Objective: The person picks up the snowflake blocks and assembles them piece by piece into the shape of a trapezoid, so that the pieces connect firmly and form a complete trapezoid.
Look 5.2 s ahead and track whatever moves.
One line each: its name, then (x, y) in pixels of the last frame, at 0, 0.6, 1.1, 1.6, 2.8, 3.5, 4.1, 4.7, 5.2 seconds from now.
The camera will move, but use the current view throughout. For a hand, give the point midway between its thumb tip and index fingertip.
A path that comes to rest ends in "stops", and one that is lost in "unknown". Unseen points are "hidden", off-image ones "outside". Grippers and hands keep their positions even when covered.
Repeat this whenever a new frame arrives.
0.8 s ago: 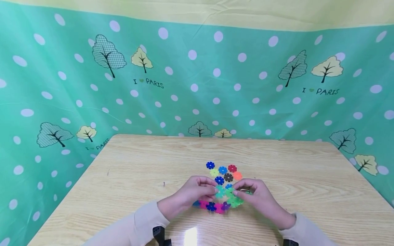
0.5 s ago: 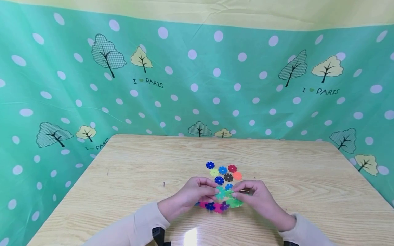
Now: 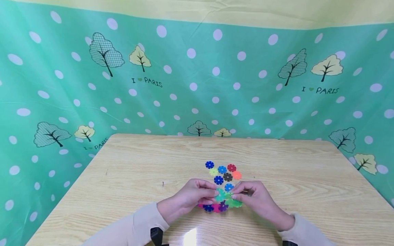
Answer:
multicolored snowflake block chain: (233, 202) (233, 202) (234, 201) (235, 200) (238, 203) (252, 208) stops
green snowflake block: (221, 195) (222, 194) (223, 194) (223, 193) (229, 191) (242, 197) (241, 199) (241, 199) (240, 196)
light blue snowflake block: (228, 187) (228, 187) (228, 187) (228, 187) (228, 187) (228, 187) (230, 189) (231, 195) (226, 200)
left hand: (216, 194) (217, 193) (217, 193) (218, 195) (216, 189) (222, 191) (226, 190) (229, 196) (223, 202)
right hand: (229, 198) (230, 196) (229, 196) (230, 193) (228, 196) (240, 201) stops

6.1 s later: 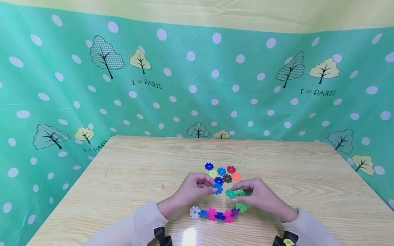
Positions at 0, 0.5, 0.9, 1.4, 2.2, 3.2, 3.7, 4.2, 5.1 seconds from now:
multicolored snowflake block chain: (242, 206) (241, 206) (241, 207) (240, 206) (238, 207) (254, 214) (253, 211) (250, 210) (247, 207)
green snowflake block: (231, 193) (231, 194) (231, 194) (230, 195) (230, 192) (244, 197) (243, 195) (240, 195) (237, 190)
light blue snowflake block: (217, 189) (221, 192) (221, 193) (221, 193) (222, 191) (234, 198) (233, 195) (230, 195) (227, 189)
dark blue snowflake block: (209, 166) (209, 166) (209, 166) (209, 166) (209, 166) (209, 166) (209, 166) (209, 167) (211, 178)
left hand: (212, 190) (217, 193) (217, 195) (217, 196) (216, 193) (209, 181) (206, 167) (207, 169) (207, 181)

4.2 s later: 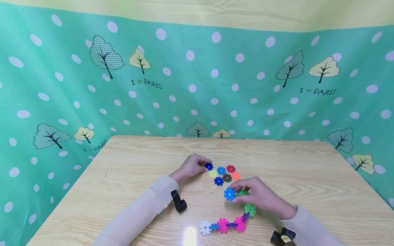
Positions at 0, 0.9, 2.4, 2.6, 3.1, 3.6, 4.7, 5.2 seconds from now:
dark blue snowflake block: (209, 166) (210, 178) (219, 189) (220, 188) (221, 186) (221, 187) (224, 187) (225, 188)
left hand: (206, 168) (206, 180) (215, 192) (215, 192) (216, 191) (217, 191) (210, 178) (210, 175)
right hand: (226, 198) (225, 193) (225, 193) (225, 193) (226, 192) (225, 193) stops

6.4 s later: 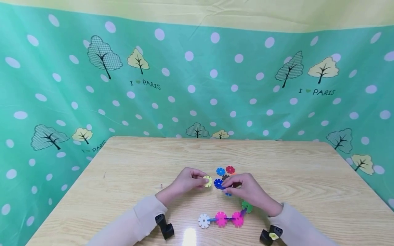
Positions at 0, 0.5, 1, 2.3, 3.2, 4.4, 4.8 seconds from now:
multicolored snowflake block chain: (247, 206) (247, 206) (247, 208) (246, 211) (256, 211) stops
light blue snowflake block: (228, 193) (228, 192) (230, 193) (231, 188) (242, 188) (241, 188) hidden
dark blue snowflake block: (222, 187) (222, 186) (222, 186) (225, 188) (235, 189) stops
yellow snowflake block: (208, 181) (213, 183) (214, 184) (217, 186) (226, 188) stops
left hand: (205, 181) (211, 183) (212, 184) (213, 185) (213, 182) (214, 185) (211, 183)

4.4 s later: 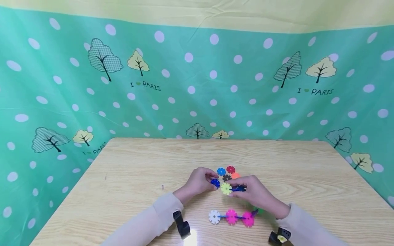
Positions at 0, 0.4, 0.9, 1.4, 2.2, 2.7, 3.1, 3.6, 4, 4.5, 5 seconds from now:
multicolored snowflake block chain: (257, 211) (258, 209) (257, 208) (256, 208) (257, 209) (263, 211) (270, 211) stops
dark blue snowflake block: (235, 189) (235, 187) (233, 186) (232, 186) (232, 187) (237, 190) (243, 193) (245, 192) (244, 192) (244, 190) (243, 188)
yellow snowflake block: (226, 189) (226, 186) (224, 185) (223, 186) (224, 188) (229, 191) (235, 194) (237, 194) (237, 193) (236, 191) (235, 188)
dark blue snowflake block: (215, 183) (214, 184) (214, 181) (215, 183) (217, 185) (220, 190) (226, 193) (229, 193) (228, 192) (228, 190) (227, 187)
light blue snowflake block: (221, 172) (221, 172) (221, 172) (221, 172) (221, 172) (221, 172) (221, 172) (221, 172) (222, 171) (218, 174) (209, 179)
left hand: (215, 185) (211, 183) (209, 183) (210, 184) (212, 188) (213, 193) (212, 180) (216, 172) (220, 173) (217, 175) (210, 183)
right hand: (225, 191) (225, 189) (223, 188) (221, 188) (222, 190) (227, 194) (232, 196) (235, 195) (234, 195) (234, 194) (234, 191)

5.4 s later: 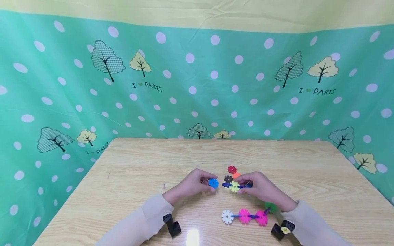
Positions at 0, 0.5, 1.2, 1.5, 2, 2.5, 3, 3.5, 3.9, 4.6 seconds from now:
multicolored snowflake block chain: (270, 207) (267, 206) (265, 206) (265, 205) (263, 208) (262, 209) (260, 209) (253, 229) (259, 237) (267, 239)
green snowflake block: hidden hidden hidden hidden hidden hidden hidden (248, 207) (255, 216) (264, 228)
light blue snowflake block: hidden hidden hidden hidden hidden hidden hidden (242, 201) (249, 210) (257, 217)
dark blue snowflake block: (243, 186) (240, 186) (238, 186) (238, 185) hidden hidden hidden (235, 195) (242, 202) (253, 208)
yellow snowflake block: (235, 187) (231, 186) (230, 187) (229, 186) (230, 189) (230, 190) (228, 185) (229, 190) (236, 196) (248, 200)
dark blue snowflake block: (226, 185) (223, 185) (222, 185) (223, 184) (223, 185) (223, 186) (222, 181) (223, 183) (230, 188) (243, 191)
light blue snowflake block: (213, 183) (214, 183) (213, 184) (214, 183) (214, 184) (215, 186) (214, 178) (216, 177) (224, 183) (238, 184)
left hand: (213, 186) (214, 186) (214, 187) (215, 187) (215, 188) (215, 190) (214, 180) (214, 180) (221, 185) (224, 178)
right hand: (233, 189) (230, 189) (229, 188) (227, 188) (221, 188) (221, 189) (220, 185) (223, 184) (225, 183) (238, 185)

